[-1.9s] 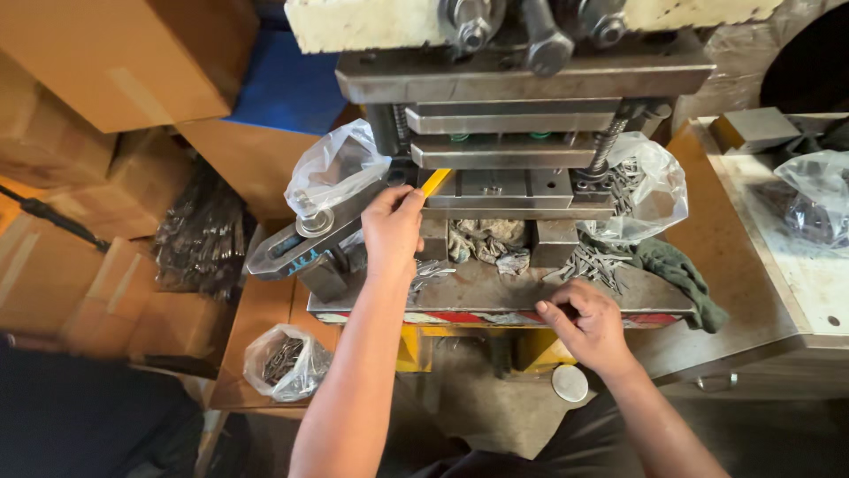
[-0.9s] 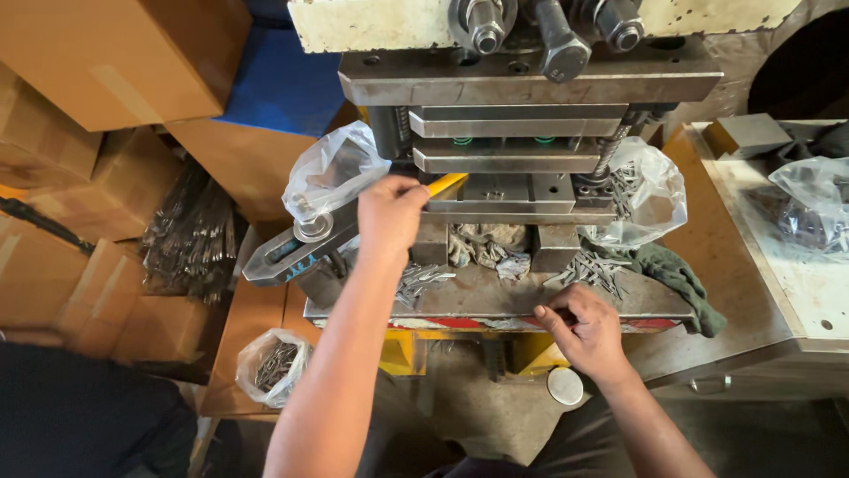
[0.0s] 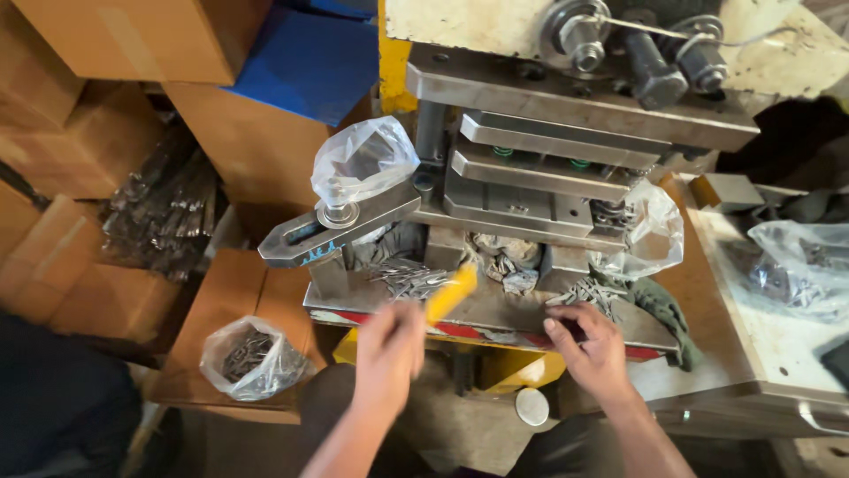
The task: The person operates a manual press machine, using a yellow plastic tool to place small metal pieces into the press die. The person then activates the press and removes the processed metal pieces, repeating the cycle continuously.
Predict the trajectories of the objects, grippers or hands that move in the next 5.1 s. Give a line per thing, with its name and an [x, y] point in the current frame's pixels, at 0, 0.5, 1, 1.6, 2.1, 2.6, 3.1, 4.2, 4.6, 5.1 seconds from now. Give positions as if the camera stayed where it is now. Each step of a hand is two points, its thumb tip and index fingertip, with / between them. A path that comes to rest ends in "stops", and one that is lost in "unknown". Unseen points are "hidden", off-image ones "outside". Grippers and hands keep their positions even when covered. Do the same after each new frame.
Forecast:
yellow plastic tool: [450, 295] [423, 406] [428, 407] [426, 397] [436, 404] [436, 407] [419, 407] [428, 405] stops
left hand: [413, 323]/[420, 327] [399, 423]/[398, 425] [403, 425]/[402, 426] [408, 412]/[406, 411] [413, 424]/[410, 424] [415, 423]/[413, 423] [395, 423]/[396, 426] [406, 424]/[405, 425] stops
right hand: [547, 321]/[552, 312] [442, 192]/[468, 158] [437, 217]/[463, 171] [345, 167]/[334, 135] [461, 215]/[488, 177] [446, 189]/[477, 164] [452, 202]/[469, 186] [451, 218]/[438, 207] [449, 211]/[447, 205] [449, 214]/[450, 211]

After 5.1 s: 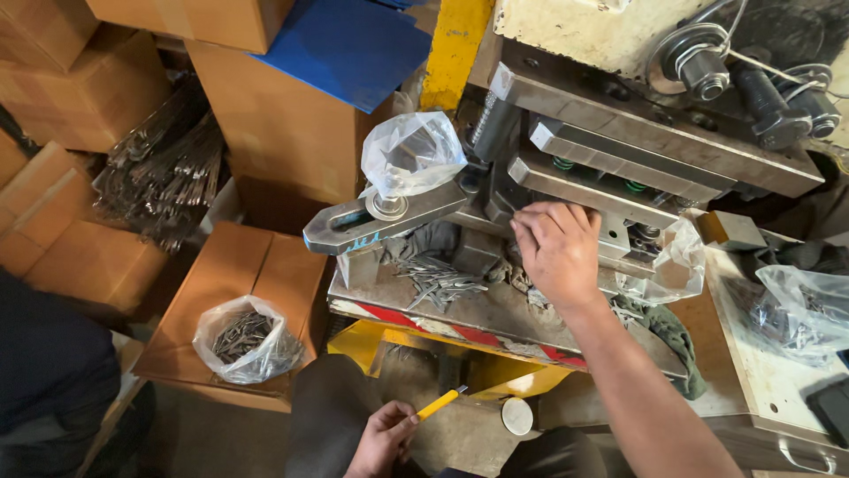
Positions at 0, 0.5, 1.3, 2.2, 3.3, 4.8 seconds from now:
right hand: [515, 224]/[518, 221] [505, 222]/[516, 201] [504, 233]/[523, 176] [507, 233]/[526, 167] [426, 307]/[416, 297] [510, 213]/[536, 170]

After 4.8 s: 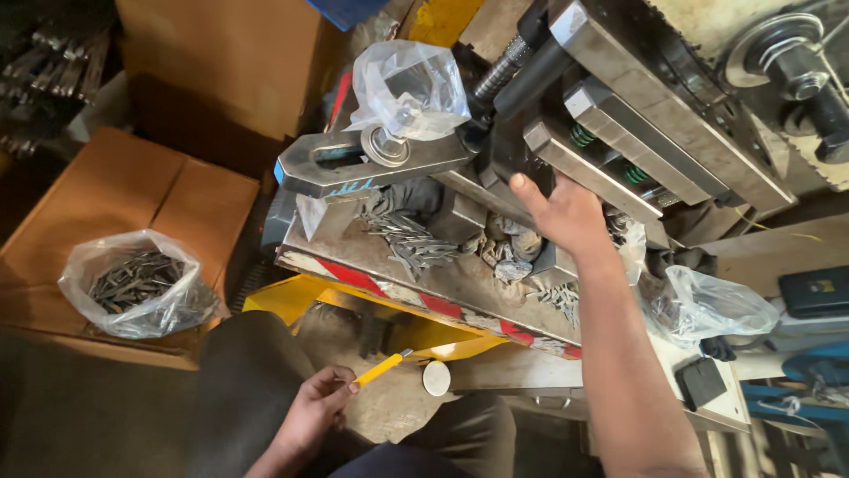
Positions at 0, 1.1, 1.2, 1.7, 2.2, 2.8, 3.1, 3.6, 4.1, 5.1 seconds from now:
small flat metal piece: hidden [501, 285] [478, 283] [475, 294] [505, 283] [538, 191] hidden hidden hidden hidden
right hand: [515, 183]/[545, 143] [491, 293]/[502, 268] [478, 309]/[485, 285] [488, 300]/[486, 288] [510, 301]/[510, 287] [521, 205]/[540, 176] [507, 193]/[538, 159] [498, 182]/[532, 156] [504, 190]/[533, 159] [498, 222]/[544, 157]

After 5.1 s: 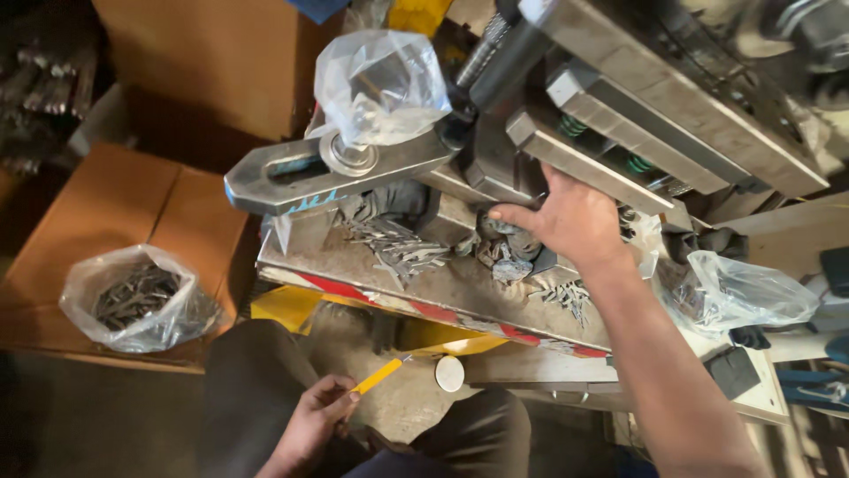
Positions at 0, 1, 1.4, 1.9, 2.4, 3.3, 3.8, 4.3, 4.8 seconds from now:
yellow plastic tool: [378, 376] [381, 375] [566, 243] [594, 210] [563, 197] [581, 203] [566, 192] [582, 212] [377, 379]
left hand: [356, 396]/[356, 394] [357, 391]/[358, 382] [529, 266]/[526, 251] [584, 216]/[578, 208] [547, 204]/[542, 195] [579, 209]/[571, 201] [557, 197]/[552, 189] [563, 223]/[560, 212] [353, 391]/[352, 386]
right hand: [493, 216]/[538, 141] [537, 322]/[541, 313] [541, 325]/[542, 321] [546, 331]/[549, 324] [546, 332]/[549, 330] [545, 331]/[548, 324] [546, 331]/[548, 324] [545, 325]/[548, 317] [575, 273]/[633, 221]

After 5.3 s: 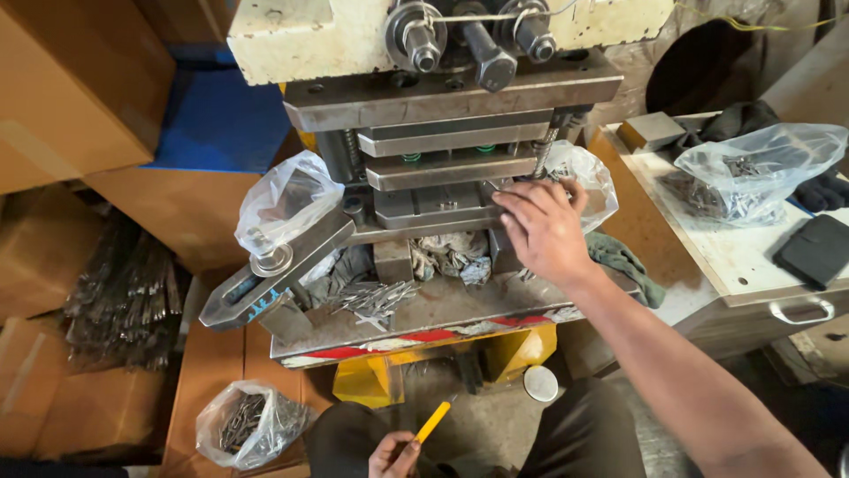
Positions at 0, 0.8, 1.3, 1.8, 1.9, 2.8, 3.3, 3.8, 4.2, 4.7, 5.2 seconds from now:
yellow plastic tool: [432, 422] [432, 426] [436, 420] [442, 420] [441, 422] [429, 419] [425, 419] [428, 424] [442, 430] [446, 432] [450, 429]
small flat metal piece: [494, 187] [483, 200] [475, 195] hidden hidden hidden hidden hidden hidden hidden hidden
left hand: [420, 440]/[416, 436] [419, 445]/[415, 439] [422, 441]/[419, 435] [428, 445]/[426, 440] [428, 446]/[426, 440] [419, 444]/[420, 441] [418, 445]/[418, 441] [419, 453]/[417, 445] [430, 456]/[428, 447] stops
right hand: [502, 221]/[497, 198] [487, 253]/[490, 214] [486, 220]/[477, 201] [479, 218]/[481, 188] [478, 225]/[483, 188] [417, 202]/[442, 155] [429, 208]/[454, 153] [437, 228]/[441, 179] [500, 318]/[511, 276] [479, 335]/[494, 287] [494, 327]/[490, 308]

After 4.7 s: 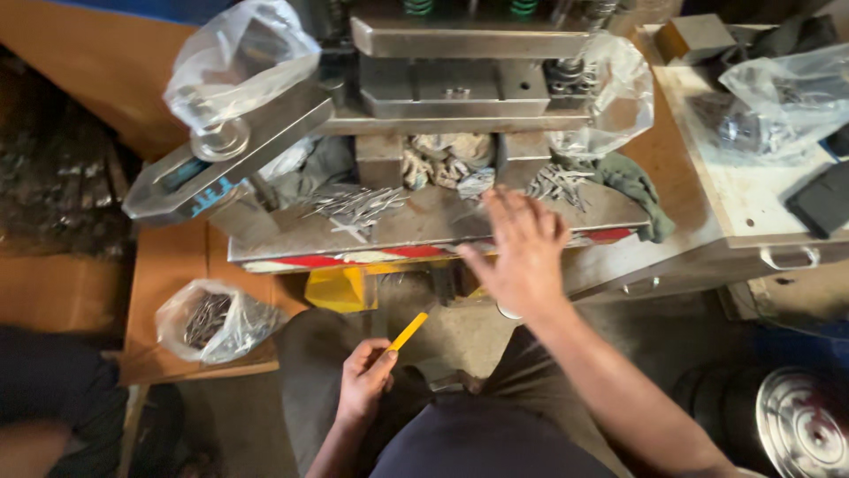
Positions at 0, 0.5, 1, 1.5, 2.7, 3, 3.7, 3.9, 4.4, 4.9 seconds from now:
small flat metal piece: hidden hidden [477, 78] [416, 33] hidden hidden hidden hidden hidden hidden
right hand: [460, 250]/[486, 196] [480, 246]/[480, 224] [487, 93]/[491, 82] [442, 61]/[430, 51] [400, 61]/outside [403, 80]/outside [392, 89]/outside [393, 94]/outside [445, 116]/[485, 5] [424, 102]/outside

